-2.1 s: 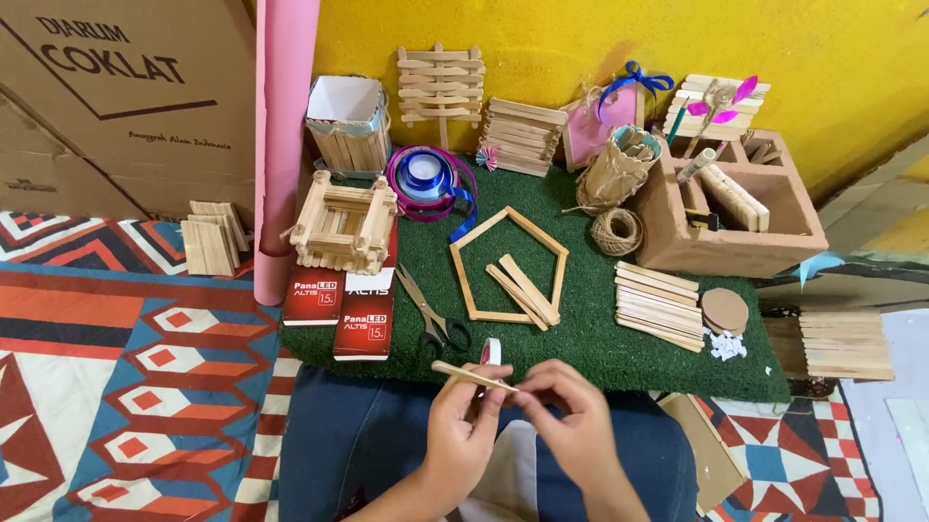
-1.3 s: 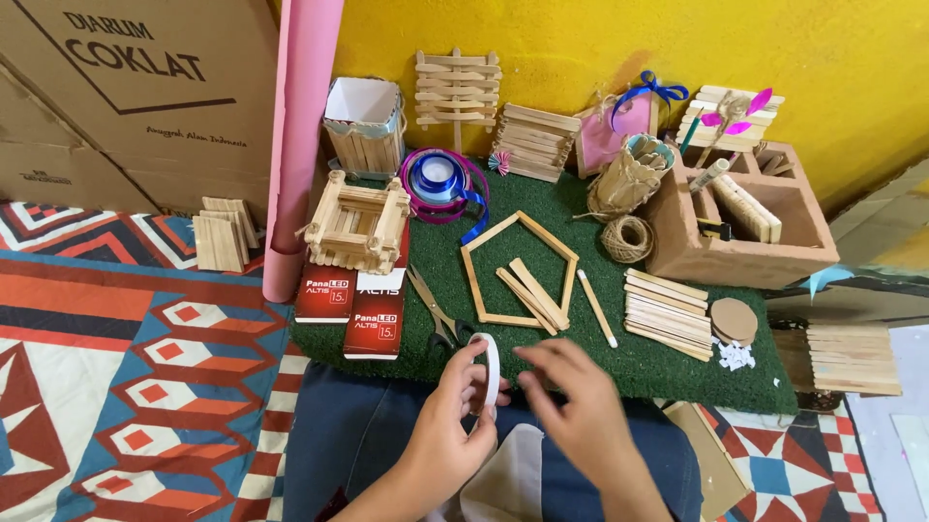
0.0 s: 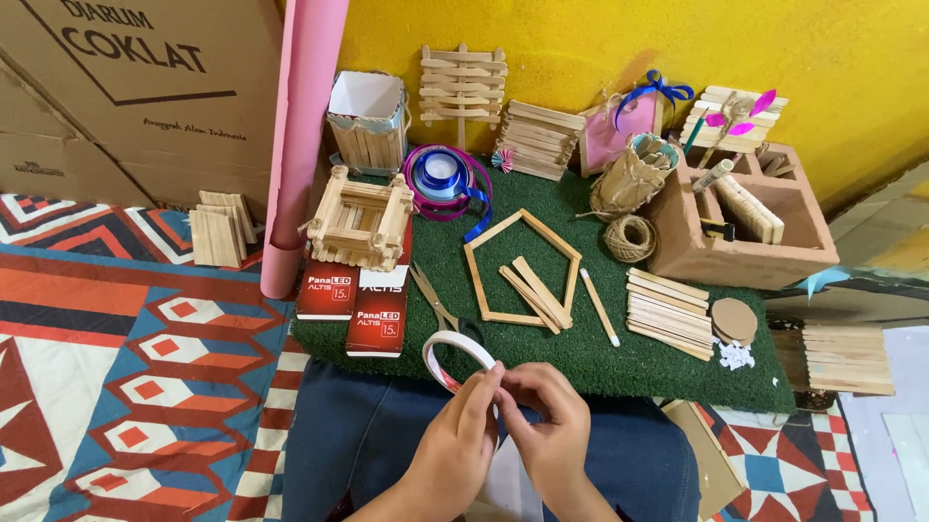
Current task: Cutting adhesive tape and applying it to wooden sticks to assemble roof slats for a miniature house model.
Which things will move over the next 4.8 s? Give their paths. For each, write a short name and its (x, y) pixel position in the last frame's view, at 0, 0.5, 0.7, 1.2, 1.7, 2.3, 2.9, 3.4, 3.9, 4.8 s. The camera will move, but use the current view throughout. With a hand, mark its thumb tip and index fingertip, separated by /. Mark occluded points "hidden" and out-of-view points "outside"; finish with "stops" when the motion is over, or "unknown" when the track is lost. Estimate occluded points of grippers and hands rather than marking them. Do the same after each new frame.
roll of white adhesive tape: (457, 362) (460, 362) (457, 367) (421, 406) (426, 410) (441, 411) (457, 427) (451, 426) (425, 417) (440, 410)
black-handled scissors: (441, 313) (441, 313) (441, 313) (442, 315) (473, 344) (517, 412) (515, 414) (508, 412) (468, 334) (452, 322)
left hand: (494, 429)/(498, 368) (490, 423)/(490, 368) (472, 429)/(477, 376) (428, 410)/(429, 398) (424, 399)/(432, 376) (443, 404)/(450, 380) (458, 419)/(469, 394) (452, 421)/(462, 399) (422, 392)/(430, 386) (435, 381)/(432, 329)
right hand: (494, 398)/(500, 382) (499, 402)/(497, 385) (491, 415)/(485, 399) (467, 350)/(463, 340) (496, 380)/(483, 354) (514, 479)/(524, 417) (527, 478)/(531, 420) (526, 472)/(531, 422) (458, 364)/(491, 350) (491, 354)/(489, 341)

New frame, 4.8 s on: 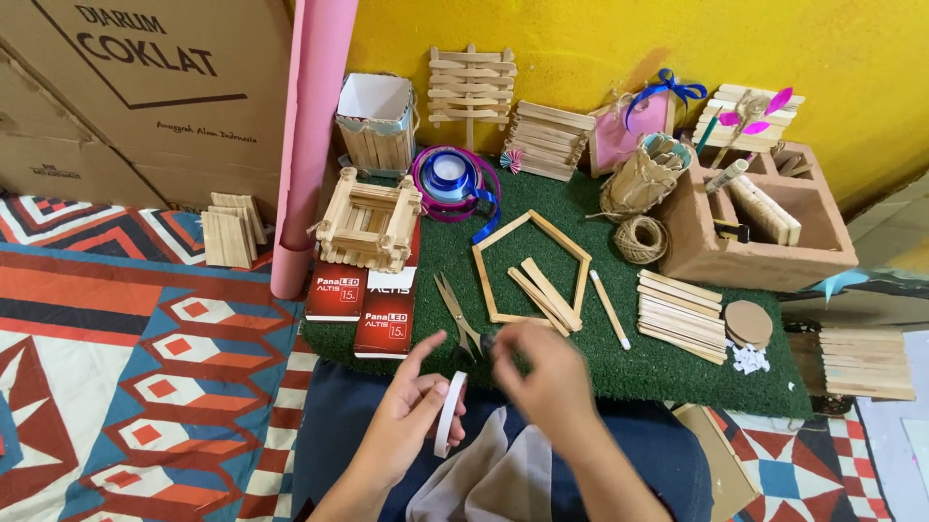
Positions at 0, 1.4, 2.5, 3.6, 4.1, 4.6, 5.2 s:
roll of white adhesive tape: (450, 413) (490, 367) hidden hidden hidden hidden hidden
wooden craft stick: hidden (494, 416) (501, 406) (500, 397) (500, 395) (500, 396) (493, 393)
left hand: (445, 384)/(442, 332) (491, 395)/(504, 379) (502, 425)/(513, 414) (500, 414)/(509, 404) stops
right hand: (502, 358)/(499, 345) (520, 426)/(525, 398) (523, 410)/(515, 396) (519, 407)/(514, 392) (519, 409)/(513, 391) stops

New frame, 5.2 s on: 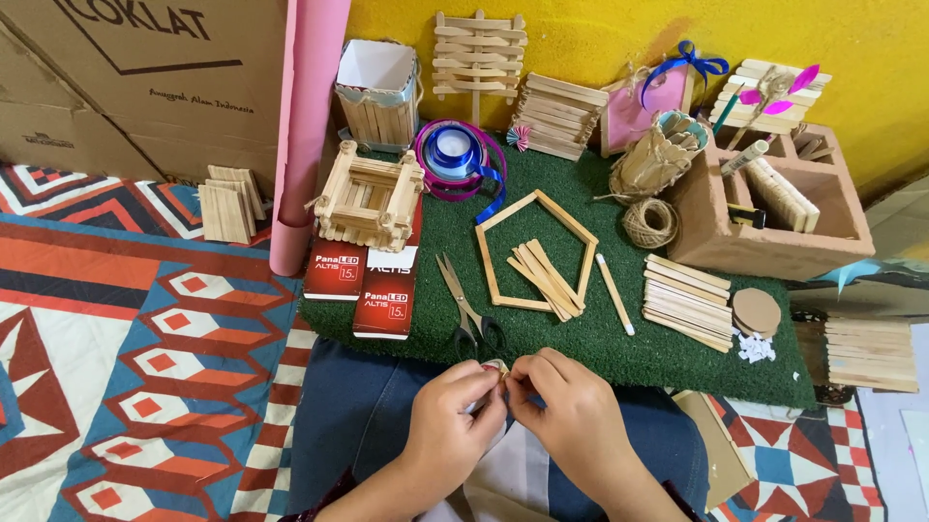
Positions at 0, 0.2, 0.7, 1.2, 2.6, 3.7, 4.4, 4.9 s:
roll of white adhesive tape: hidden hidden (503, 425) (503, 435) (488, 370) (436, 357) (434, 357) (428, 375)
wooden craft stick: (495, 376) (487, 390) (484, 433) (478, 433) (543, 308) (534, 310) stops
left hand: (498, 402)/(505, 389) (497, 402)/(502, 402) (507, 403)/(517, 408) (504, 398)/(523, 413) (487, 410)/(488, 337) (472, 406)/(472, 352) (469, 404)/(465, 354) (438, 390)/(436, 374)
right hand: (514, 393)/(516, 377) (506, 382)/(530, 370) (515, 386)/(514, 388) (516, 393)/(512, 390) (545, 334)/(547, 293) (475, 389)/(479, 370) (475, 388)/(479, 378) (494, 354)/(491, 337)

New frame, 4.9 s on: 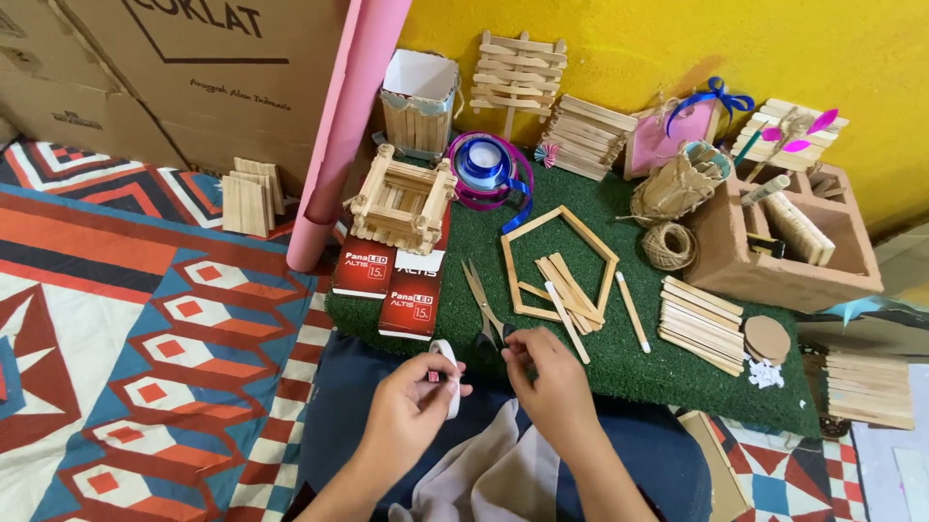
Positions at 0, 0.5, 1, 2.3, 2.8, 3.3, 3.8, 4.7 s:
roll of white adhesive tape: (446, 377) (445, 391) (451, 397) (469, 426) (438, 389) (389, 315) (397, 320) (444, 370)
black-handled scissors: (486, 310) (485, 329) (531, 396) (527, 411) (513, 327) (480, 370) (487, 366) (470, 312)
left hand: (454, 392)/(454, 377) (442, 385)/(448, 357) (453, 394)/(463, 361) (472, 422)/(488, 390) (438, 396)/(439, 328) (426, 362)/(433, 336) (419, 360)/(425, 351) (434, 369)/(459, 346)
right hand: (511, 360)/(510, 344) (513, 370)/(503, 327) (517, 460)/(534, 404) (541, 473)/(543, 420) (510, 379)/(532, 333) (511, 402)/(502, 355) (510, 403)/(509, 357) (478, 346)/(473, 338)

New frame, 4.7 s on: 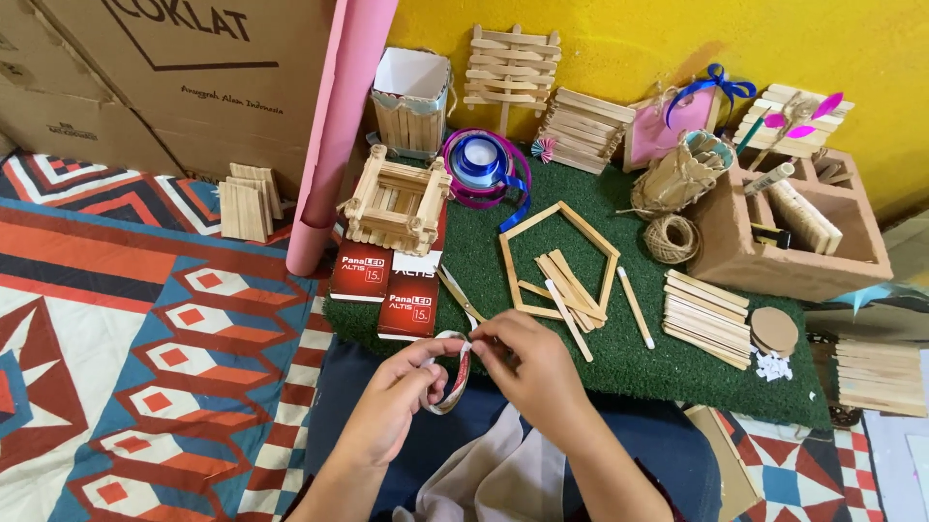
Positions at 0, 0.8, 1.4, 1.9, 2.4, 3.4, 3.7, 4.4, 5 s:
roll of white adhesive tape: (446, 373) (464, 400) (488, 380) (486, 377) (486, 377) (487, 375) (491, 389) (482, 393) (463, 378)
wooden craft stick: (569, 320) (570, 319) (487, 382) (490, 395) (494, 409) (495, 408) (640, 307) (625, 305) (625, 305)
left hand: (436, 372)/(461, 348) (471, 402)/(490, 357) (510, 396)/(526, 385) (522, 403)/(532, 385) (530, 410)/(537, 393) (531, 408)/(535, 380) (501, 417)/(500, 357) (484, 426)/(480, 347) (500, 430)/(492, 356)
right hand: (478, 349)/(473, 341) (586, 359)/(597, 342) (548, 396)/(553, 384) (546, 401)/(541, 403) (543, 400)/(542, 401) (539, 406)/(542, 398) (655, 352)/(656, 346) (609, 342)/(607, 331) (503, 413)/(503, 385)

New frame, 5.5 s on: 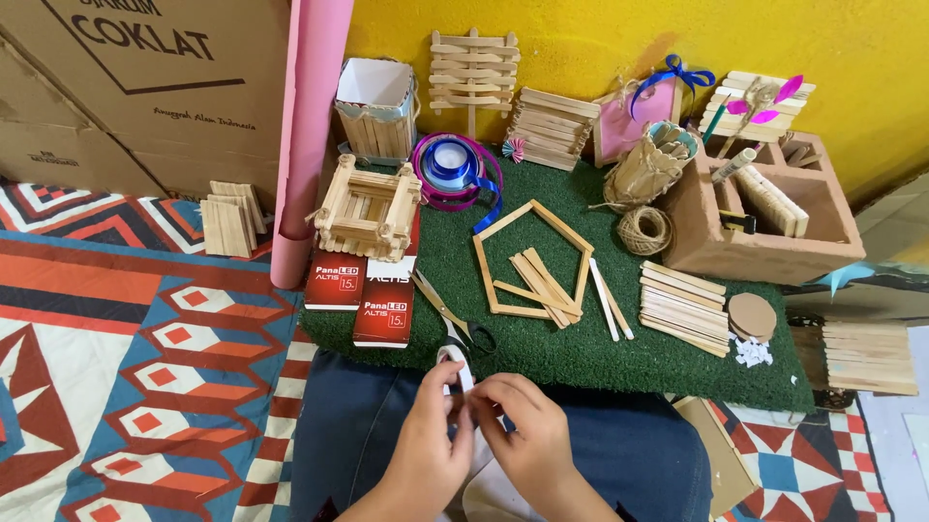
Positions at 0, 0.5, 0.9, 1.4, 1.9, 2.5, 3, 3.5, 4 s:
roll of white adhesive tape: (456, 373) (431, 402) (427, 399) (428, 395) (426, 389) (442, 405) (446, 411) (447, 415) (423, 423)
black-handled scissors: (449, 316) (449, 314) (457, 321) (461, 322) (501, 359) (516, 396) (516, 401) (516, 402) (493, 404)
left hand: (467, 420)/(460, 367) (432, 395)/(436, 378) (425, 387)/(430, 367) (426, 379)/(431, 360) (429, 378)/(435, 352) (448, 395)/(454, 370) (453, 401)/(461, 377) (454, 403)/(462, 379) (429, 412)/(435, 386)
right hand: (478, 412)/(475, 395) (474, 360)/(476, 332) (485, 353)/(481, 339) (480, 360)/(479, 336) (505, 403)/(513, 367) (534, 450)/(523, 396) (538, 449)/(522, 399) (539, 447)/(524, 401) (531, 429)/(508, 408)

